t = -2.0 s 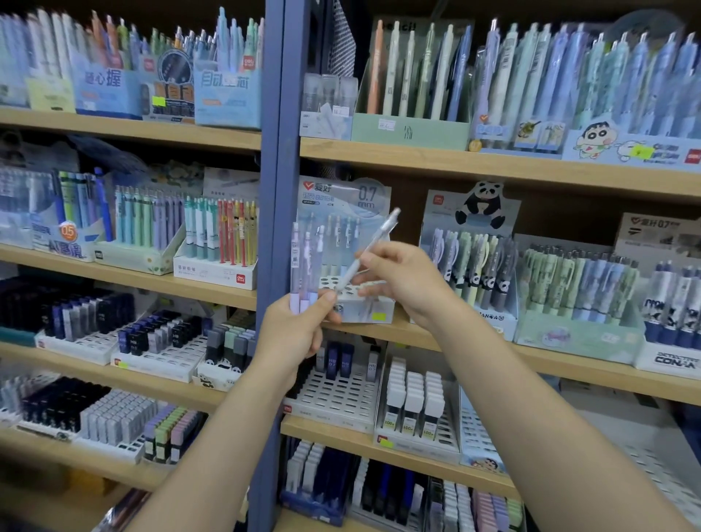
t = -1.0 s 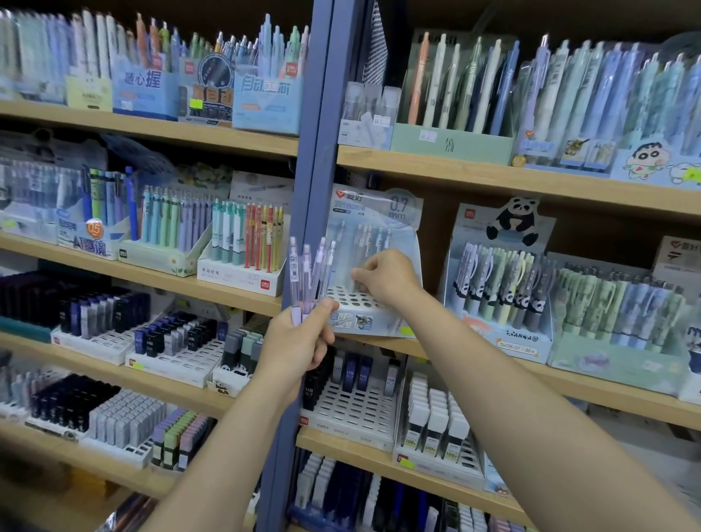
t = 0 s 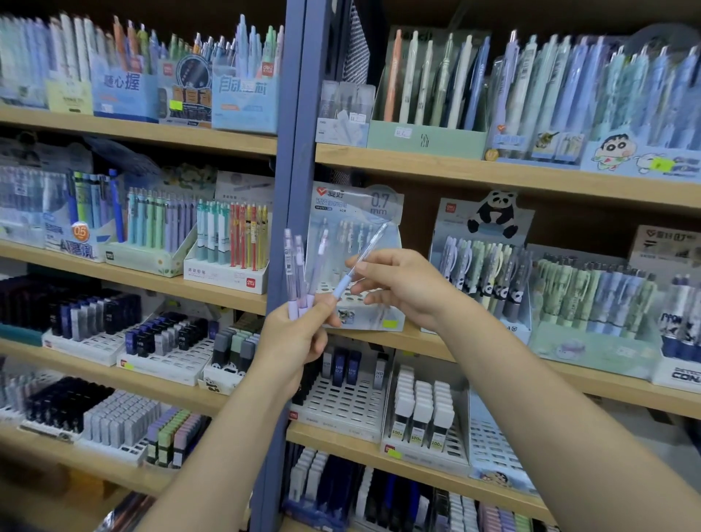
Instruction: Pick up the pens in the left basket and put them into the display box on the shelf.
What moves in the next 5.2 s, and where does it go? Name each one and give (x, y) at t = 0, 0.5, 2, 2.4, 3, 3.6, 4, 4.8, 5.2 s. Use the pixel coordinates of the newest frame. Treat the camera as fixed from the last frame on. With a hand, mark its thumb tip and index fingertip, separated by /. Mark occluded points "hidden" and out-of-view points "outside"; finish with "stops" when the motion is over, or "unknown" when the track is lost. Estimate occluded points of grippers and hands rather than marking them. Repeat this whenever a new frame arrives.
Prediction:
light blue pen: (359, 261) (344, 239) (330, 247) (328, 249) hidden hidden hidden hidden hidden
lilac pen: (318, 263) (286, 273) (286, 265) (286, 265) (288, 265) (316, 259) (390, 256) (385, 255) (381, 257)
lilac pen: hidden hidden hidden hidden hidden (300, 263) (309, 275) (325, 274) (321, 275)
lilac pen: (290, 273) (256, 284) (257, 279) (258, 279) (258, 281) (290, 264) (298, 275) (318, 282) (313, 282)
left hand: (331, 295)/(334, 303) (290, 293)/(310, 305) (290, 285)/(310, 288) (290, 285)/(311, 288) (289, 285)/(307, 288) (325, 287)/(334, 295) (335, 294)/(338, 301) (331, 290)/(345, 291) (325, 290)/(343, 295)
right hand: (355, 268)/(346, 269) (343, 245)/(343, 243) (334, 219)/(334, 208) (338, 222)/(341, 204) (328, 234)/(329, 213) (338, 247)/(332, 263) (400, 238)/(392, 240) (392, 234)/(388, 236) (388, 226)/(391, 252)

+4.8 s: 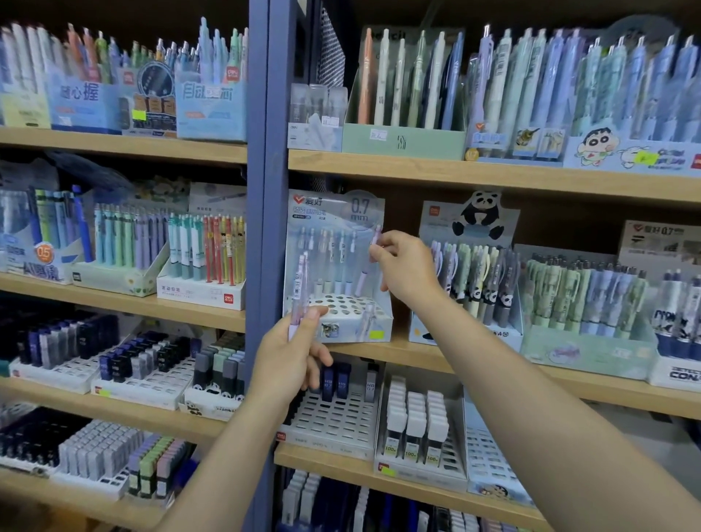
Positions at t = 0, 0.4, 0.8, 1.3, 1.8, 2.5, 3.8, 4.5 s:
lilac pen: (303, 287) (299, 288) (299, 288) (283, 278) (350, 275) (380, 260) (374, 265) hidden
lilac pen: (297, 296) (291, 296) (289, 297) (266, 289) (308, 287) (327, 284) (333, 269) (375, 252)
left hand: (310, 304)/(326, 304) (304, 304)/(324, 309) (305, 305)/(324, 308) (293, 300)/(314, 294) (332, 309)/(340, 322) (323, 308)/(329, 312) (332, 292)/(339, 296) (346, 318)/(338, 306)
right hand: (374, 241)/(370, 243) (370, 233)/(373, 260) (364, 246)/(370, 251) (379, 253)/(364, 250) (354, 260)/(348, 270) (386, 240)/(384, 243) (375, 234)/(365, 243) (385, 237)/(383, 238)

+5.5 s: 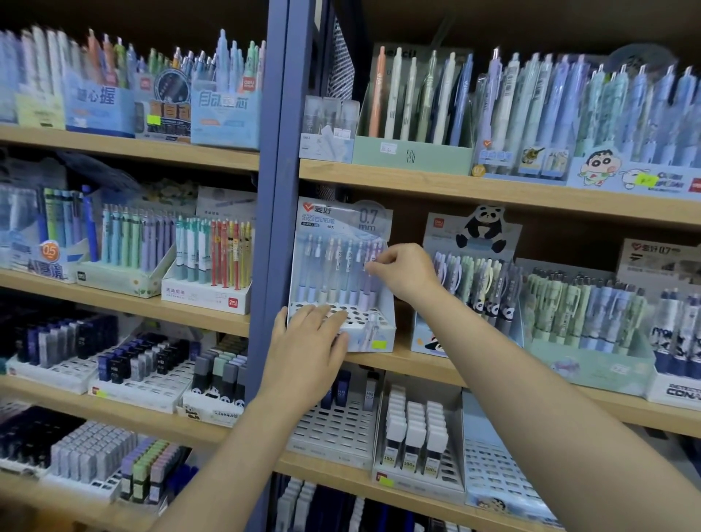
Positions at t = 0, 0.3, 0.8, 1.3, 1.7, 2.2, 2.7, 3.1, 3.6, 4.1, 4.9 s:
bunch of pastel pens: hidden hidden hidden hidden hidden outside outside outside outside (412, 470) (383, 344)
left hand: (340, 329)/(343, 311) (340, 329)/(343, 309) (356, 326)/(354, 304) outside outside outside outside outside outside (436, 517)/(438, 531) (417, 359)/(429, 359)
right hand: (367, 261)/(378, 275) (366, 253)/(375, 270) (394, 304)/(398, 285) outside outside outside outside outside outside (400, 458)/(412, 509) (434, 297)/(445, 323)

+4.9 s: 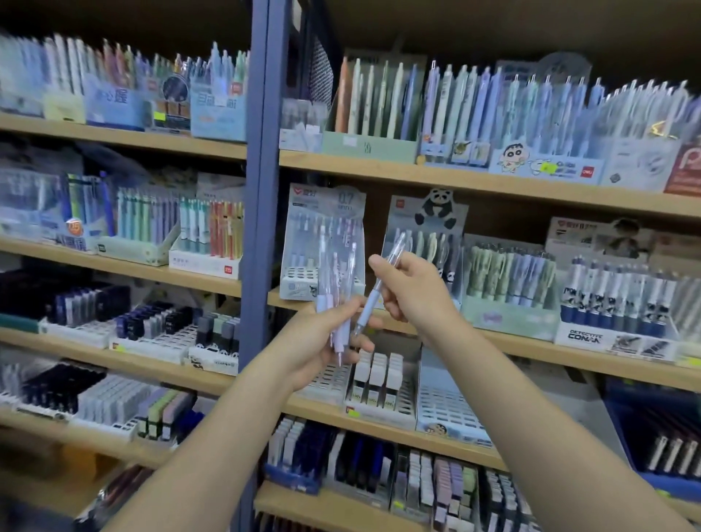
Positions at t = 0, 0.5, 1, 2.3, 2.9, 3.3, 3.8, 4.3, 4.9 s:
light blue pen: (380, 281) (347, 243) (308, 234) (296, 244) hidden hidden hidden hidden hidden
light blue pen: hidden hidden hidden hidden (315, 253) (327, 236) (312, 238) (306, 243) (306, 246)
lilac pen: hidden hidden hidden hidden (284, 260) (264, 272) (267, 261) (269, 258) (272, 257)
lilac pen: hidden hidden hidden hidden (296, 271) (281, 282) (279, 272) (280, 269) (285, 268)
light blue pen: hidden hidden hidden hidden (270, 260) (254, 268) (253, 267) (253, 264) (258, 263)
bunch of pastel pens: (337, 291) (289, 271) (256, 270) (272, 273) hidden hidden hidden hidden hidden
left hand: (359, 299)/(371, 302) (300, 276)/(314, 292) (269, 272)/(282, 289) (291, 279)/(294, 294) (302, 282)/(304, 285) (279, 285)/(290, 295) (279, 278)/(291, 284) (280, 275)/(292, 280) (283, 274)/(295, 278)
right hand: (372, 255)/(381, 274) (338, 255)/(337, 266) (303, 243)/(301, 246) (304, 242)/(301, 255) (307, 261)/(308, 273) (323, 242)/(318, 247) (311, 243)/(310, 252) (302, 241)/(315, 258) (307, 242)/(315, 256)

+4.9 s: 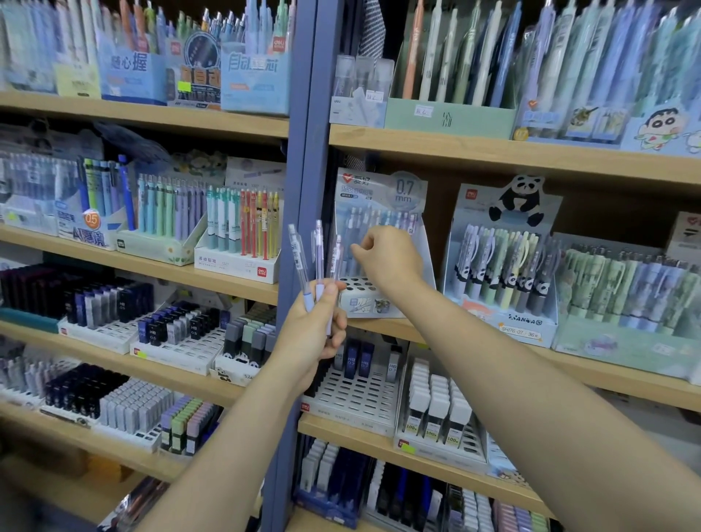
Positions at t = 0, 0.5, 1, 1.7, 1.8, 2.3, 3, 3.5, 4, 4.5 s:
lilac pen: (319, 260) (318, 254) (343, 248) (434, 240) (432, 236) (424, 239) (421, 251) (412, 252) hidden hidden
lilac pen: (334, 274) (332, 267) (351, 273) hidden hidden hidden (348, 253) (332, 259) (362, 249) (378, 273)
light blue pen: (301, 268) (299, 260) (308, 254) (336, 261) (330, 261) (356, 261) (339, 259) (323, 262) (333, 255) (348, 265)
left hand: (332, 282)/(345, 287) (330, 274)/(344, 280) (348, 278)/(363, 284) (352, 280)/(362, 284) (342, 278)/(350, 281) (367, 281)/(374, 289) (355, 279)/(363, 291) (342, 282)/(356, 293) (365, 274)/(386, 292) (374, 294)/(381, 303)
right hand: (358, 241)/(368, 258) (361, 219)/(365, 198) (365, 259)/(360, 265) (452, 232)/(444, 235) (450, 227)/(443, 230) (441, 225)/(434, 230) (434, 230)/(429, 243) (415, 239)/(413, 252) (406, 239)/(395, 255) (375, 262)/(383, 280)

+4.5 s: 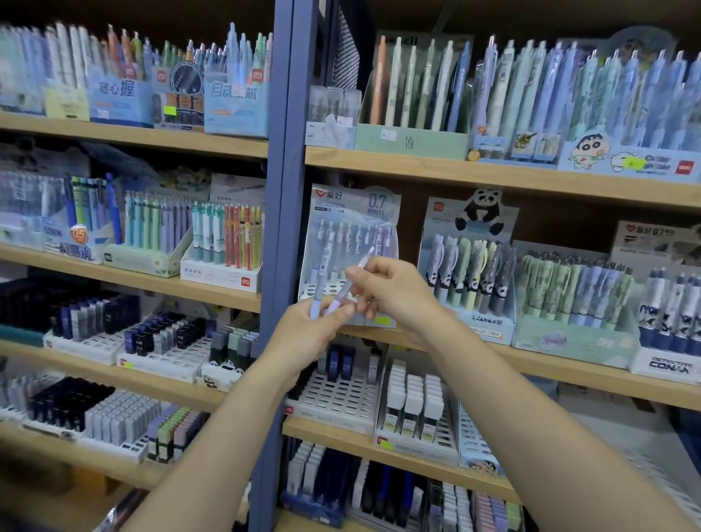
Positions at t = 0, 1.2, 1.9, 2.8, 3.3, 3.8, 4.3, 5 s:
lilac pen: (350, 281) (389, 258) hidden hidden hidden hidden hidden hidden
light blue pen: (323, 274) (319, 278) (330, 276) (394, 249) (386, 256) (347, 254) (327, 256) (327, 256)
left hand: (348, 300)/(354, 308) (335, 290)/(344, 287) (348, 288)/(357, 293) (315, 284)/(301, 280) (323, 290)/(311, 288) (319, 290)/(314, 292) (321, 288)/(316, 294) (325, 298)/(313, 293)
right hand: (347, 271)/(355, 286) (389, 242)/(394, 251) (362, 248)/(361, 262) (405, 233)/(397, 237) (392, 242)/(391, 254) (355, 235)/(353, 246) (324, 240)/(332, 255) (331, 258)/(336, 269)

